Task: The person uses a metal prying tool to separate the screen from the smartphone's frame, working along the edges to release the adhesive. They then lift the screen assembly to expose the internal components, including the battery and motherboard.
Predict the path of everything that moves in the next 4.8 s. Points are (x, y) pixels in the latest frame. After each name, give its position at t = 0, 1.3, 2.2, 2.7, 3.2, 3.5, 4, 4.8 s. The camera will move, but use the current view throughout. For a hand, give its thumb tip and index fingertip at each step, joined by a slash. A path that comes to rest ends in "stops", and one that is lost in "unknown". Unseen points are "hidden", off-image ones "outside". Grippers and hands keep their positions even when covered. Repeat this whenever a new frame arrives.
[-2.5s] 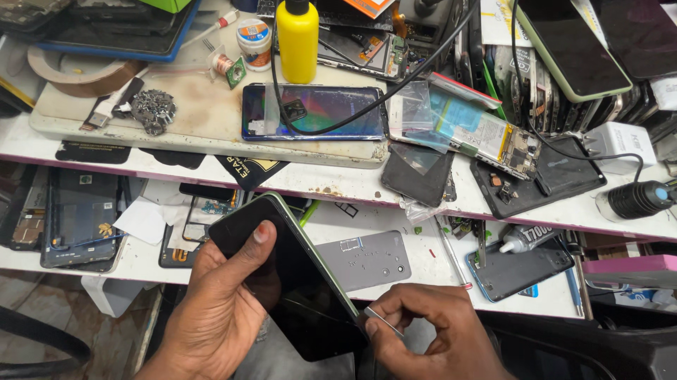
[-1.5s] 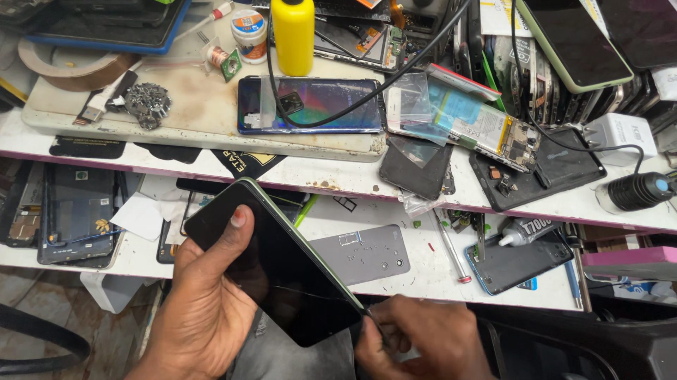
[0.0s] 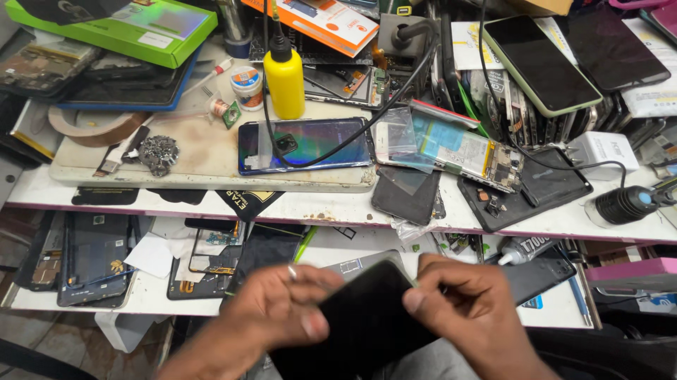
smartphone body with black screen: (354, 322) (351, 372) (326, 328) (328, 356) (333, 359) (331, 359) (338, 367) (338, 379)
light green phone frame: (370, 264) (349, 343) (345, 327) (328, 356) (336, 359) (334, 359) (341, 366) (340, 377)
left hand: (323, 322)/(340, 288) outside/(365, 349) (307, 285)/(334, 278) (309, 285)/(364, 303) (313, 289)/(368, 308) (316, 289)/(374, 313) (322, 285)/(379, 305) (353, 299)/(374, 345)
right hand: (409, 298)/(419, 316) (379, 346)/(380, 340) (374, 301)/(372, 297) (329, 377)/(342, 282) (331, 376)/(357, 288) (338, 375)/(354, 290) (337, 376)/(355, 291) (399, 346)/(388, 304)

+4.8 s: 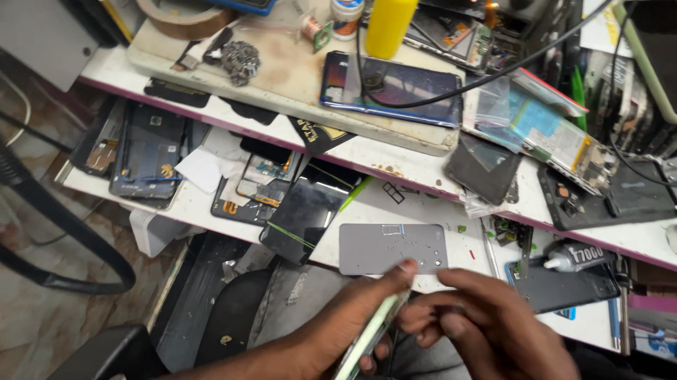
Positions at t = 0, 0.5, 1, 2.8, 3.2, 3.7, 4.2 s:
smartphone body with black screen: (370, 336) outside outside (343, 286) (352, 288) (398, 329) (395, 345)
light green phone frame: (372, 334) outside outside (345, 286) (358, 289) (419, 346) (422, 362)
thin metal prying tool: hidden hidden hidden hidden hidden (451, 303) (439, 328)
black and silver motherboard cover plate: hidden hidden hidden (356, 230) (371, 247) (404, 333) (402, 353)
left hand: (405, 262)/(410, 313) (416, 337)/(403, 363) (407, 368)/(399, 375) (317, 190)/(396, 223) (346, 213)/(408, 239) (384, 330)/(420, 335) (391, 354)/(413, 337)
right hand: (449, 321)/(447, 277) (402, 379)/(382, 353) outside/(374, 371) (378, 362)/(388, 359) (431, 297)/(425, 279) (473, 312)/(471, 297) (456, 336)/(459, 321)

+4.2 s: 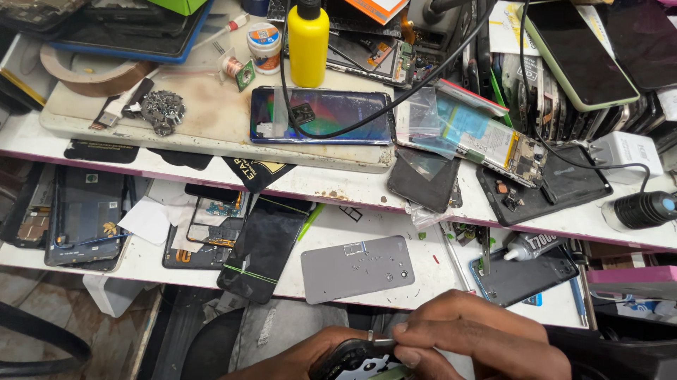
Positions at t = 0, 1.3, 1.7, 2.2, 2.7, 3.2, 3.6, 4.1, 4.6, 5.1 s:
smartphone body with black screen: (358, 362) (358, 370) (358, 369) (358, 359) (343, 350) (339, 352) (338, 354) (343, 359) outside outside
light green phone frame: (385, 375) outside outside (381, 370) (357, 353) (370, 359) (369, 361) (375, 360) (386, 378) (378, 378)
thin metal prying tool: (384, 342) (393, 348) (398, 345) (422, 317) hidden hidden hidden (404, 277) (376, 315) (375, 319)
black and silver motherboard cover plate: (365, 369) (370, 378) (366, 376) (370, 367) (362, 347) (358, 344) (357, 354) (385, 347) (396, 375) (388, 376)
left hand: (349, 374)/(378, 349) outside/(377, 344) outside/(380, 349) (340, 373)/(389, 346) (333, 309)/(354, 309) (337, 297)/(391, 310) (356, 314)/(396, 325) (363, 317)/(402, 326) (388, 338)/(407, 379) (388, 337)/(398, 372)
right hand: (402, 346)/(401, 331) (415, 348)/(409, 333) (413, 344)/(410, 333) (436, 308)/(414, 306) (384, 343)/(386, 298) (391, 345)/(402, 330) (388, 355)/(405, 335) (413, 288)/(395, 266) (396, 310)/(388, 299) (401, 315)/(395, 304)

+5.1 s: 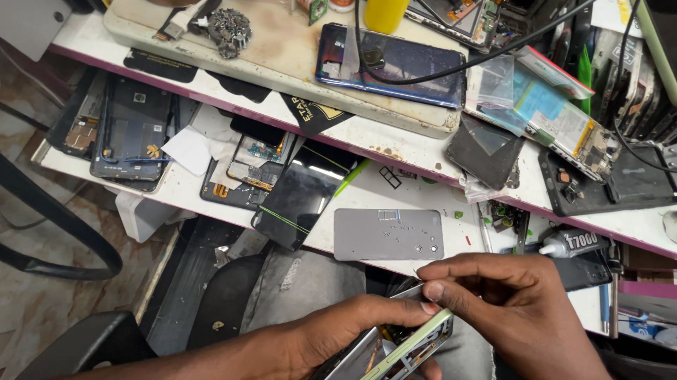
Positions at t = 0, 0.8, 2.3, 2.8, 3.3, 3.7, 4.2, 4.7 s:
smartphone body with black screen: (376, 346) (373, 345) (369, 348) (373, 353) (366, 331) (355, 320) (325, 281) (308, 253)
light green phone frame: (410, 346) (406, 343) (400, 350) (398, 352) (378, 329) (370, 312) (409, 274) (408, 272)
thin metal prying tool: (408, 290) hidden (400, 307) hidden hidden hidden hidden hidden
black and silver motherboard cover plate: (421, 346) (420, 333) (416, 345) (407, 324) (398, 304) (381, 284) (337, 226) (305, 196)
left hand: (427, 309)/(431, 344) (419, 275)/(432, 338) (408, 262)/(431, 322) (413, 266)/(435, 337) (383, 234)/(431, 315) (374, 226)/(400, 298) (341, 189)/(364, 218) (293, 163)/(326, 189)
right hand: (438, 291)/(432, 279) (442, 288)/(432, 274) (438, 308)/(427, 298) (435, 305)/(422, 303) (483, 238)/(463, 238) (393, 311)/(402, 306) (435, 262)/(437, 288) (429, 241)/(424, 270)

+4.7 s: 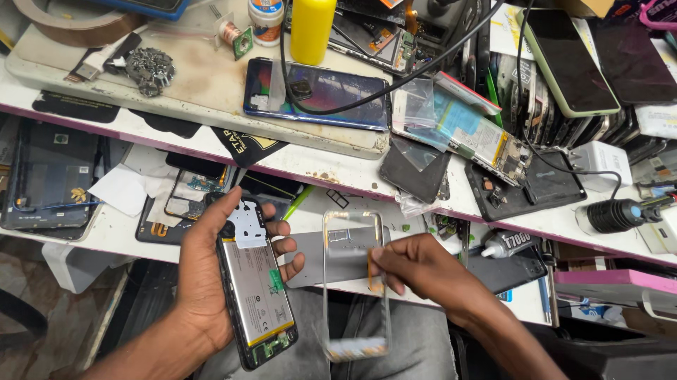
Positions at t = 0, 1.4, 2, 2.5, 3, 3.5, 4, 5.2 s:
smartphone body with black screen: (254, 280) (304, 314) (305, 304) (296, 300) (298, 303) (297, 310) (296, 298) (317, 310)
light green phone frame: (355, 285) (367, 212) stops
thin metal prying tool: hidden hidden hidden hidden hidden hidden (425, 242) (425, 223)
black and silver motherboard cover plate: (246, 223) (341, 275) (386, 231) (370, 216) stops
left hand: (229, 192)/(268, 213) (287, 226)/(356, 261) (286, 218)/(358, 259) (267, 213)/(347, 249) (270, 214)/(351, 250) (271, 218)/(355, 257) (267, 211)/(345, 247) (283, 227)/(324, 235)
right hand: (375, 252)/(375, 280) (384, 259)/(383, 259) (404, 244)/(399, 234) (413, 237)/(397, 220) (403, 321)/(407, 330) (434, 311)/(443, 317) (436, 243)/(423, 232) (353, 309)/(351, 293)

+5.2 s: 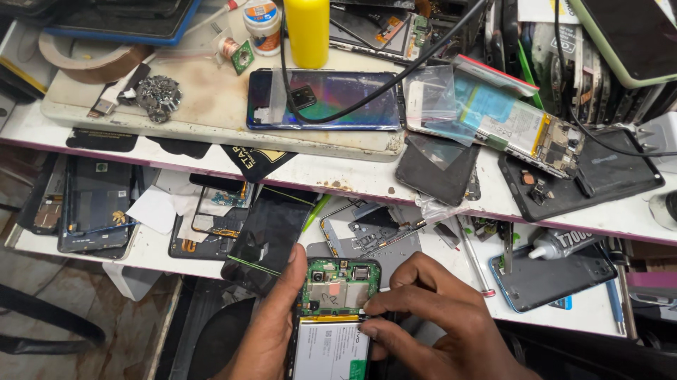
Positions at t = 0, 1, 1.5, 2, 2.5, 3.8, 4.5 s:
smartphone body with black screen: (333, 332) (339, 332) (343, 342) (326, 333) (319, 321) (323, 342) (312, 357)
left hand: (292, 247)/(341, 249) (301, 266)/(338, 266) (305, 280)/(340, 279) (283, 256)/(329, 256) (273, 255)/(325, 255) (284, 255)/(350, 263) (320, 268)/(355, 317)
right hand: (369, 334)/(366, 317) (365, 338)/(371, 326) (391, 363)/(398, 359) (358, 343)/(361, 330) (350, 324)/(348, 308) (359, 335)/(361, 317) (349, 373)/(352, 351)

